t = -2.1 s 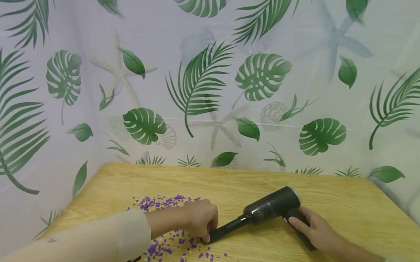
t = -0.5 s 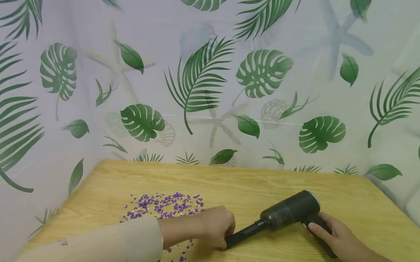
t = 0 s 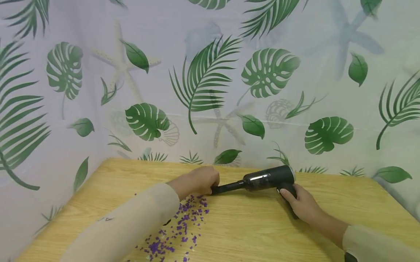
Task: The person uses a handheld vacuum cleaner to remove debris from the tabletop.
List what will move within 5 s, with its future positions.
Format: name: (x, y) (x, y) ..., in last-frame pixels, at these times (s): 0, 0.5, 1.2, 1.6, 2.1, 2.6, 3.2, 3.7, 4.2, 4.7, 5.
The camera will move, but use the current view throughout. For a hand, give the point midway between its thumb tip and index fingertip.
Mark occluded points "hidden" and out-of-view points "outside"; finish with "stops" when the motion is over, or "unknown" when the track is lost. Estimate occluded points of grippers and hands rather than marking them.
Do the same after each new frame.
black handheld vacuum cleaner: (266, 179) (266, 183) (259, 195) (259, 192) (262, 179) (250, 180) (233, 178) (214, 177) (226, 176) (276, 189) (282, 195)
left hand: (219, 187) (216, 194) (209, 211) (208, 204) (213, 184) (203, 187) (188, 185) (172, 186) (180, 181) (218, 191) (222, 197)
right hand: (286, 185) (284, 187) (278, 197) (278, 196) (279, 185) (269, 187) (252, 184) (235, 182) (245, 183) (292, 195) (299, 201)

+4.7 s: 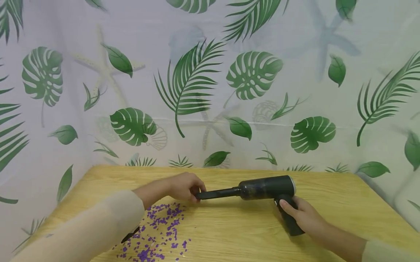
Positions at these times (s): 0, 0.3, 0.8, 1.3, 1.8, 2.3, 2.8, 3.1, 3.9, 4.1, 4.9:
black handheld vacuum cleaner: (264, 188) (270, 195) (268, 204) (256, 200) (242, 186) (244, 190) (250, 199) (255, 209) (249, 200) (244, 192) (228, 183)
left hand: (207, 194) (211, 199) (208, 208) (203, 205) (194, 192) (194, 202) (199, 217) (200, 227) (191, 215) (187, 202) (184, 191)
right hand: (279, 194) (286, 200) (286, 206) (275, 204) (260, 191) (263, 194) (269, 201) (274, 215) (266, 208) (260, 200) (242, 190)

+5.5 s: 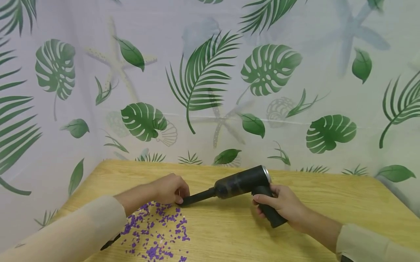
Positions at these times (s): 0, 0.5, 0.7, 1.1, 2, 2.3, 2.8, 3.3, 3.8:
black handheld vacuum cleaner: (240, 183) (243, 186) (244, 186) (249, 189) (250, 197) (247, 201) (251, 206) (246, 215) (248, 216)
left hand: (193, 194) (196, 200) (197, 201) (201, 204) (201, 216) (202, 222) (201, 231) (197, 239) (196, 235)
right hand: (257, 189) (261, 193) (262, 193) (266, 196) (270, 203) (269, 205) (274, 211) (271, 220) (274, 217)

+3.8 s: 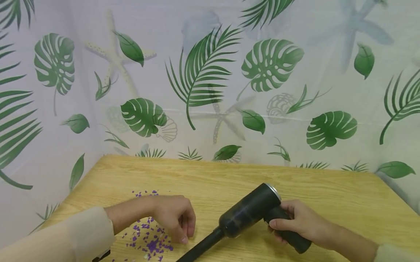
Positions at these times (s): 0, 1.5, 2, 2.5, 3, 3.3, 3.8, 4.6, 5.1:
black handheld vacuum cleaner: (247, 212) (241, 188) (239, 187) (233, 186) (242, 183) (239, 182) (231, 177) (222, 182) (220, 175)
left hand: (196, 230) (204, 197) (197, 198) (191, 200) (200, 190) (199, 189) (195, 184) (189, 189) (181, 185)
right hand: (273, 213) (261, 195) (256, 194) (250, 194) (256, 191) (254, 188) (246, 183) (240, 186) (233, 182)

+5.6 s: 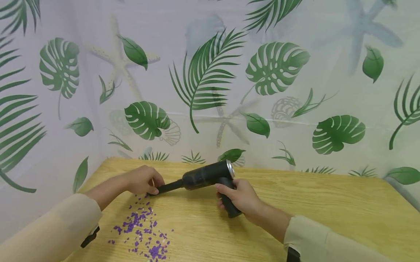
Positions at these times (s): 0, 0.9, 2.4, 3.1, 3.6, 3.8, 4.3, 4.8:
black handheld vacuum cleaner: (207, 176) (208, 177) (221, 183) (236, 187) (247, 187) (239, 197) (233, 201) (229, 208)
left hand: (170, 187) (168, 187) (173, 197) (186, 192) (187, 195) (189, 206) (188, 219) (183, 231)
right hand: (221, 182) (222, 183) (239, 188) (254, 194) (262, 193) (259, 200) (255, 206) (252, 212)

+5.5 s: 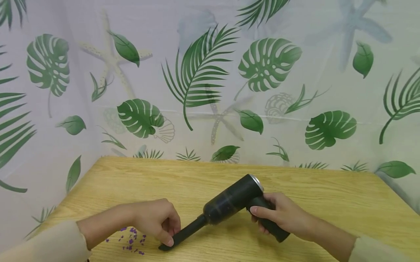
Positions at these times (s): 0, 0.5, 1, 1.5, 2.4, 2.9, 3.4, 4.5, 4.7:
black handheld vacuum cleaner: (230, 201) (218, 209) (220, 199) (224, 192) (211, 187) (200, 183) (194, 190) (178, 193) (172, 197)
left hand: (184, 230) (175, 231) (177, 218) (183, 211) (178, 200) (170, 197) (162, 202) (149, 209) (142, 214)
right hand: (254, 204) (243, 211) (241, 204) (243, 197) (231, 192) (220, 190) (215, 197) (200, 200) (197, 202)

